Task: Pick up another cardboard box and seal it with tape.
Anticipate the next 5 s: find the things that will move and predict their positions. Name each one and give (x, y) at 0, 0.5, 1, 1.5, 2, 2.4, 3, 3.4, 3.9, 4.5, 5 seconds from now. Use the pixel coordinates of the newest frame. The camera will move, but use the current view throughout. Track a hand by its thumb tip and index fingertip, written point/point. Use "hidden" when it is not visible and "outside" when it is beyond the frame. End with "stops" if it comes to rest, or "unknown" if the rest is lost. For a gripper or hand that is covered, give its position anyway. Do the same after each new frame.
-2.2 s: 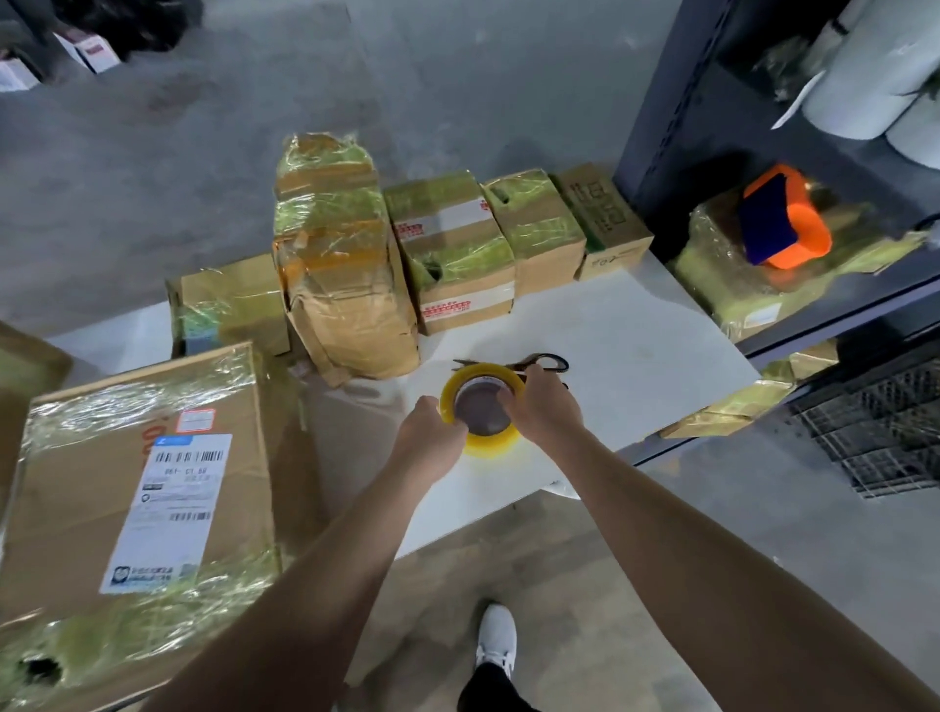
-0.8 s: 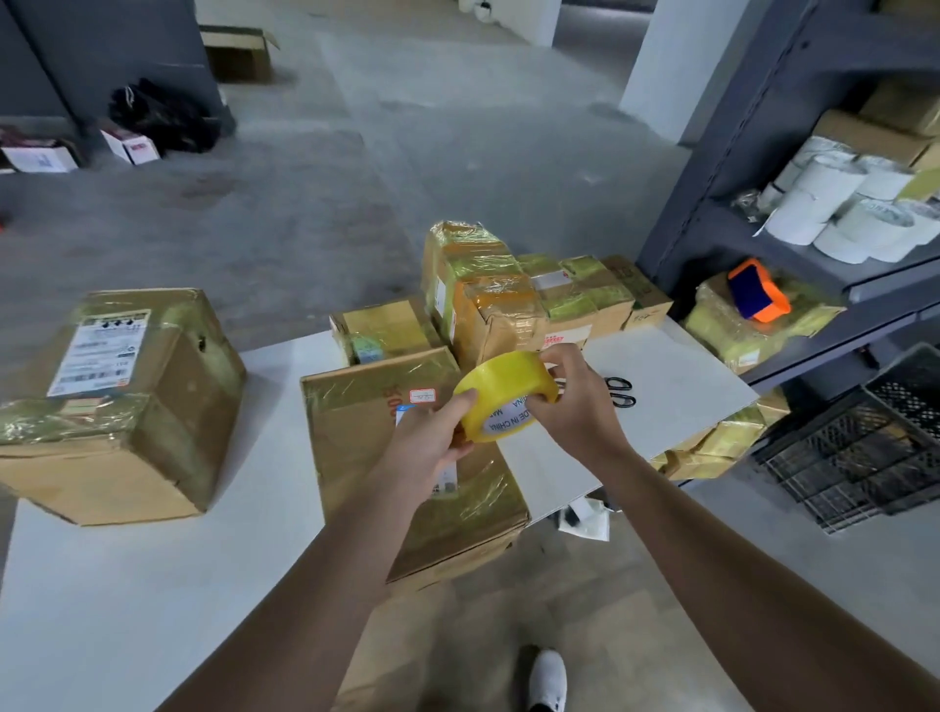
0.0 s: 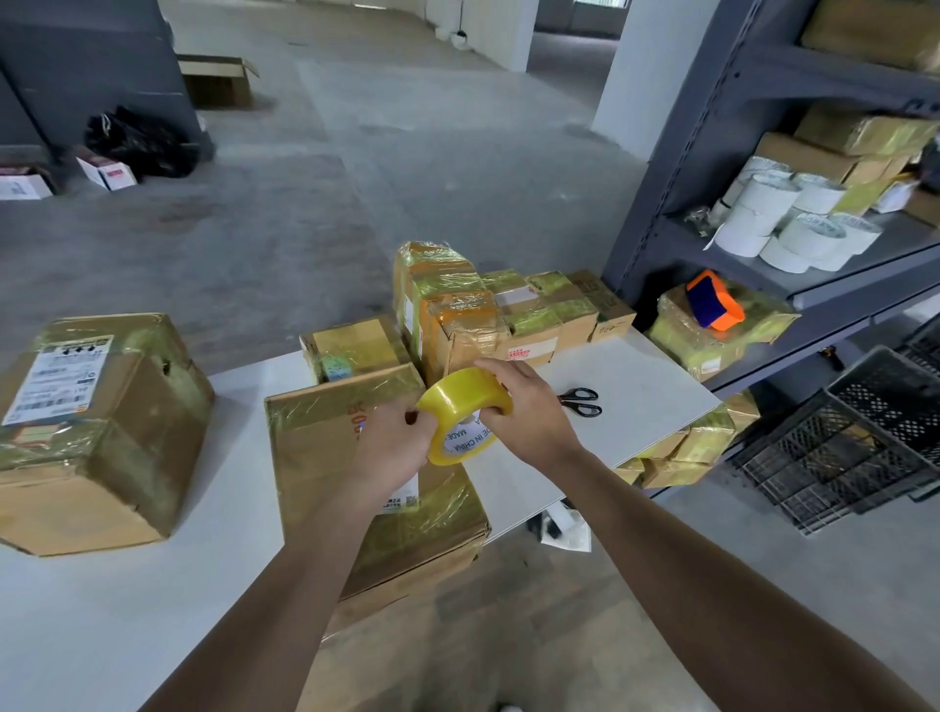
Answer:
yellow packing tape roll: (464, 415) (460, 418) (459, 431) (463, 444) (437, 436) (405, 463) (377, 523) (369, 529) (365, 534) stops
left hand: (424, 415)/(429, 433) (427, 402)/(433, 375) (411, 411)/(417, 403) (409, 405)/(414, 408) (371, 451)/(382, 448) (339, 480)/(343, 492) (288, 547)/(278, 575) (271, 570)/(267, 594) (278, 577)/(269, 601) (293, 570)/(302, 597) (290, 548)/(285, 566)
right hand: (488, 410)/(475, 361) (485, 405)/(476, 360) (468, 396)/(468, 367) (456, 413)/(453, 409) (463, 375)/(445, 417) (404, 399)/(411, 446) (345, 476)/(399, 484) (311, 490)/(374, 491) (304, 501)/(365, 504) (301, 499)/(355, 515) (312, 503)/(368, 512)

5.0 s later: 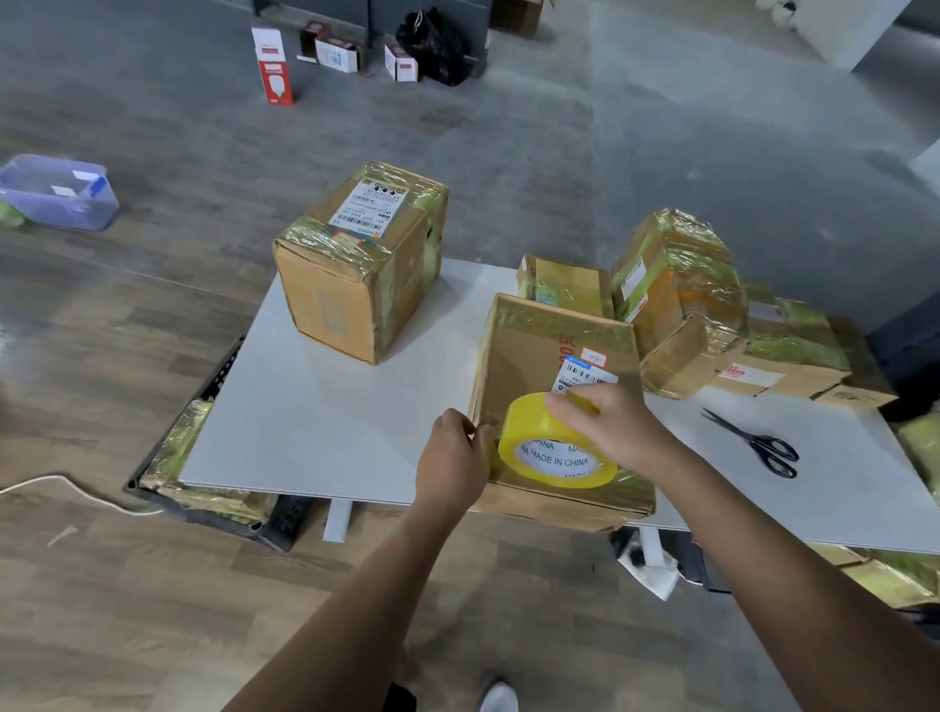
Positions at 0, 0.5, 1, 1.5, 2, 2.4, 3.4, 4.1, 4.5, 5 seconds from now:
yellow packing tape roll: (558, 440) (604, 453) (635, 456) (640, 459) (682, 465) (710, 469) (708, 503) (702, 510) (698, 499) (720, 481)
left hand: (481, 420)/(470, 433) (502, 454)/(505, 431) (506, 492)/(494, 445) (523, 519)/(516, 446) (554, 496)/(537, 418) (587, 492)/(568, 404) (582, 507)/(571, 415) (561, 513)/(557, 425) (638, 501)/(661, 427) (652, 507)/(658, 426)
right hand: (540, 392)/(565, 428) (562, 413)/(627, 426) (600, 415)/(634, 439) (627, 420)/(615, 433) (669, 420)/(695, 468) (665, 419)/(737, 452) (652, 460)/(715, 475) (650, 461)/(702, 480) (681, 446)/(716, 483) (706, 420)/(754, 458)

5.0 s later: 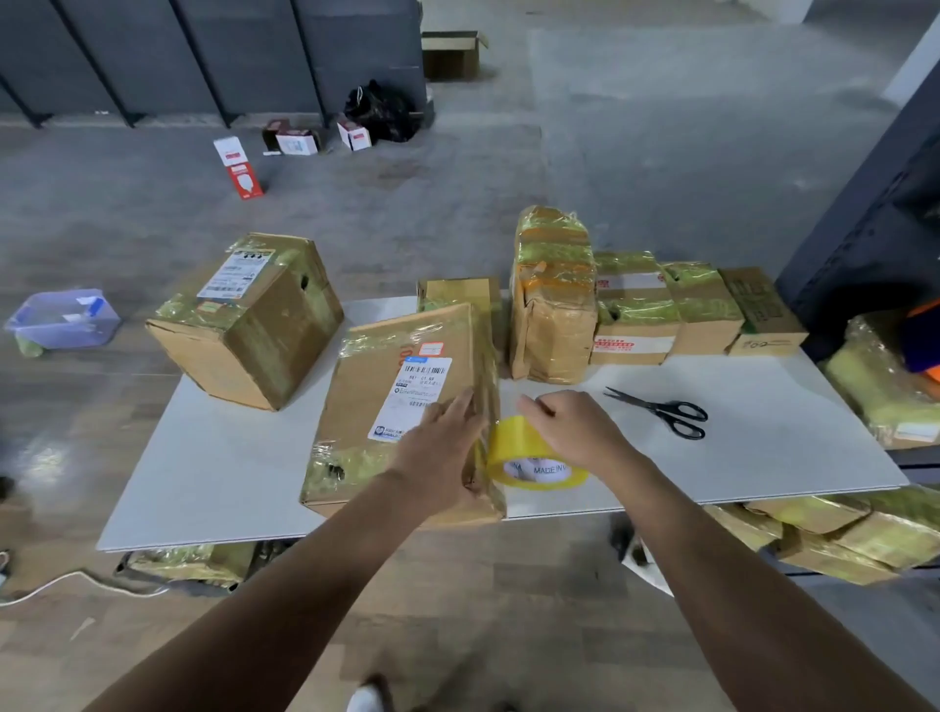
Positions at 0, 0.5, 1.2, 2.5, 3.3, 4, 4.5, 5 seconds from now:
yellow packing tape roll: (536, 454) (405, 374) (322, 383) (367, 384) (430, 433) (425, 435) (432, 431) (389, 422)
cardboard box with blue-marked shipping label and red print: (407, 413) (357, 393) (309, 395) (314, 395) (320, 394) (310, 397) (316, 399) (312, 410)
left hand: (486, 492)/(486, 413) (387, 447)/(366, 364) (316, 462)/(294, 350) (353, 459)/(312, 350) (351, 463)/(345, 402) (364, 463)/(339, 379) (373, 463)/(384, 389) (345, 484)/(340, 394)
right hand: (519, 397)/(560, 424) (373, 316)/(430, 333) (292, 328)/(355, 347) (324, 346)/(378, 354) (365, 404)/(431, 405) (365, 404)/(426, 415) (409, 374)/(445, 404) (345, 365)/(399, 379)

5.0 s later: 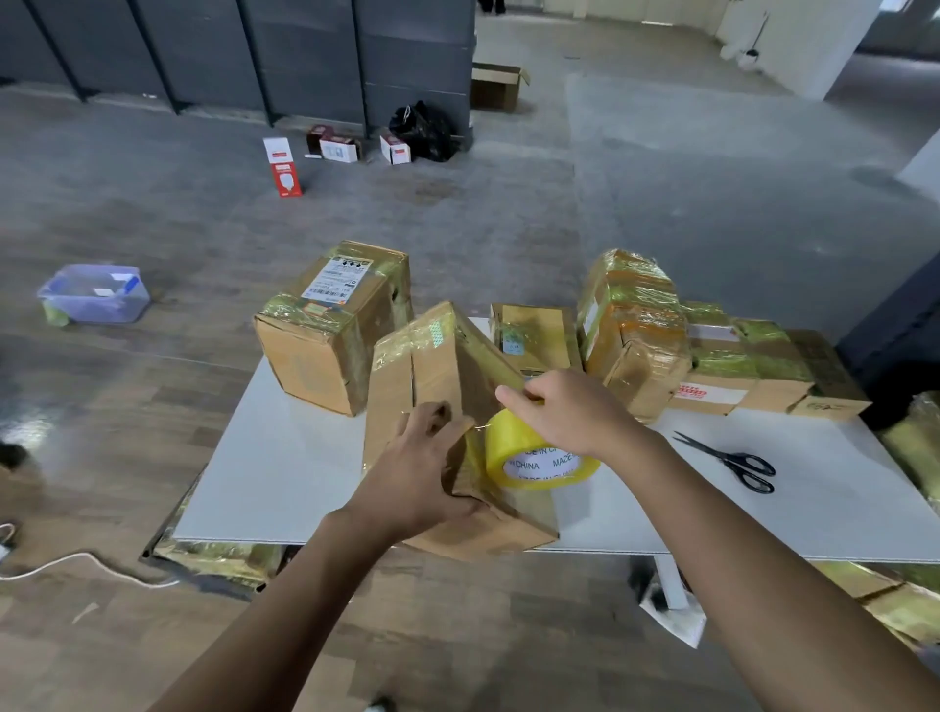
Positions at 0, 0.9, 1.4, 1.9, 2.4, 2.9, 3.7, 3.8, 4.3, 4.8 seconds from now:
yellow packing tape roll: (540, 449) (432, 465) (508, 464) (504, 463) (550, 461) (615, 475) (609, 489) (609, 488) (602, 487) (614, 485)
cardboard box with blue-marked shipping label and red print: (452, 427) (454, 449) (453, 448) (457, 445) (464, 445) (468, 445) stops
left hand: (484, 504)/(478, 415) (413, 540)/(397, 438) (414, 524)/(395, 431) (453, 523)/(424, 434) (505, 520)/(470, 425) (510, 524)/(475, 432) (549, 533)/(529, 449) (514, 533)/(494, 446) (561, 529)/(537, 450) (551, 516)/(553, 447)
right hand: (499, 389)/(555, 410) (405, 419)/(428, 413) (470, 423)/(525, 442) (478, 432)/(522, 450) (515, 426)/(562, 445) (556, 451)/(614, 446) (545, 472)/(601, 467) (545, 472)/(601, 465) (547, 469)/(600, 472) (580, 442)/(631, 458)

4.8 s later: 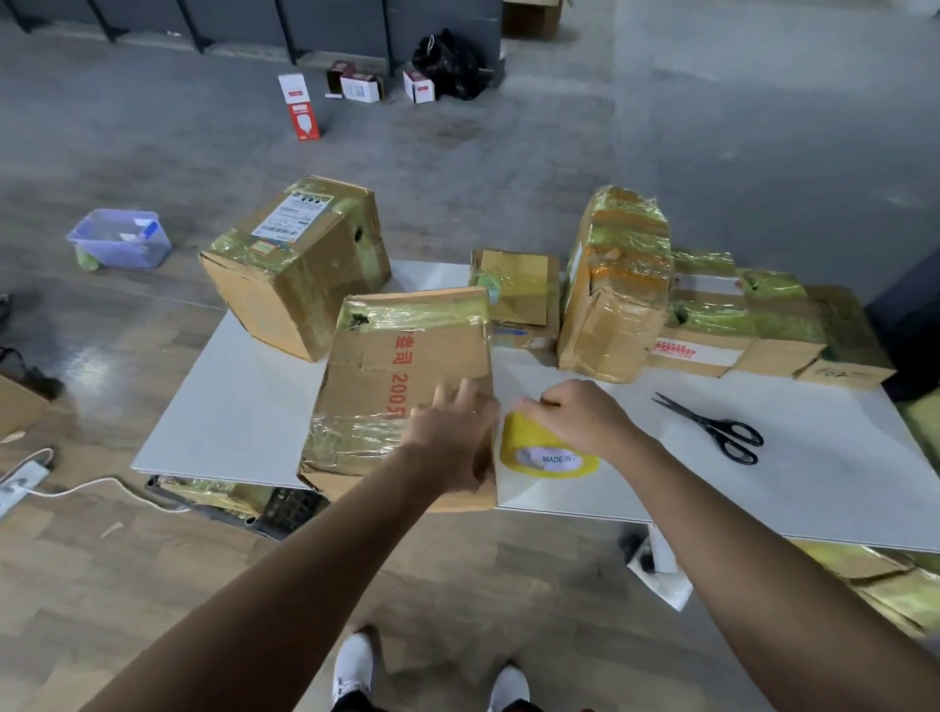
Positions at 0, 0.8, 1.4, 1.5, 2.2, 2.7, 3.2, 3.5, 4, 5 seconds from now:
yellow packing tape roll: (548, 443) (458, 368) (434, 356) (422, 356) (445, 358) (502, 408) (499, 427) (498, 430) (498, 424) (443, 412)
cardboard box with blue-marked shipping label and red print: (405, 395) (371, 373) (394, 364) (385, 364) (384, 359) (380, 357) (386, 357) (385, 357) (384, 363) (360, 371)
left hand: (481, 472)/(492, 401) (388, 459)/(383, 352) (368, 444)/(330, 325) (387, 442)/(357, 322) (399, 421)/(374, 317) (395, 438)/(398, 335) (406, 436)/(410, 377) (430, 425)/(438, 365) (422, 445)/(451, 363) (360, 465)/(356, 367)
right hand: (518, 397)/(568, 416) (425, 307)/(489, 337) (398, 295)/(460, 319) (387, 294)/(448, 324) (412, 298)/(463, 315) (452, 358)/(507, 384) (437, 384)/(502, 400) (444, 381)/(498, 410) (474, 369)/(519, 398) (405, 355)/(454, 379)

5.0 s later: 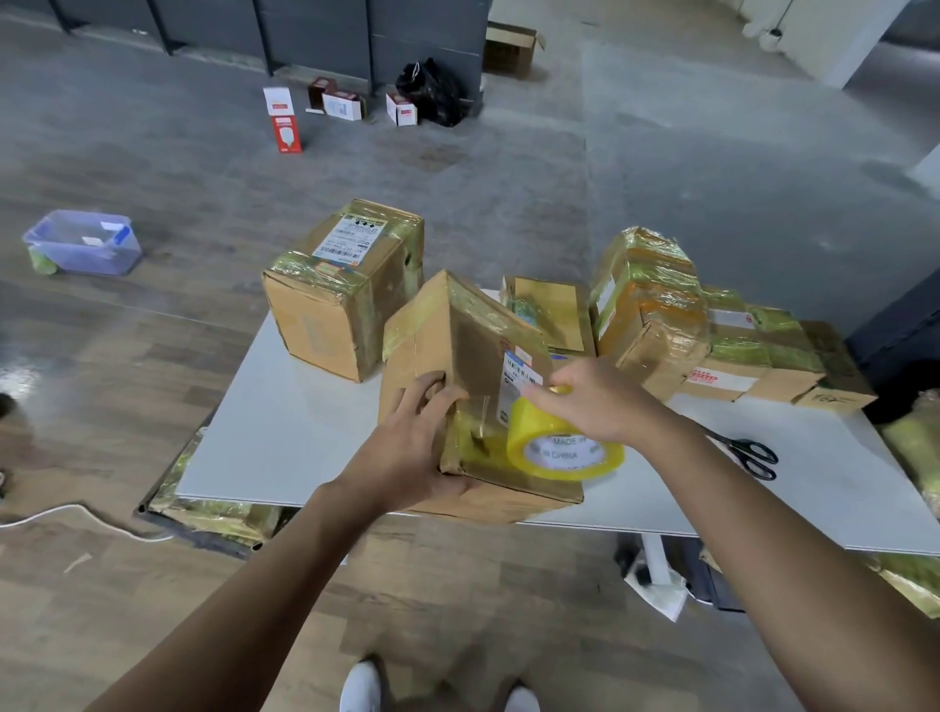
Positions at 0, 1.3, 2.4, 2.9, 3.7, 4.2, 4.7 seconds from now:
yellow packing tape roll: (564, 436) (504, 440) (582, 429) (601, 436) (619, 461) stops
cardboard box with blue-marked shipping label and red print: (470, 396) (475, 408) (483, 406) (487, 408) (492, 410) (490, 413) (496, 404)
left hand: (474, 487)/(465, 392) (431, 477)/(427, 412) (462, 477)/(460, 411) (506, 485)/(498, 410) (530, 492)/(521, 423) (484, 515)/(479, 437) (563, 488)/(565, 423)
right hand: (523, 382)/(574, 406) (456, 402)/(496, 421) (531, 398)/(580, 413) (552, 400)/(608, 416) (559, 444)/(615, 444) (560, 446)/(612, 448) (570, 429)/(610, 452)

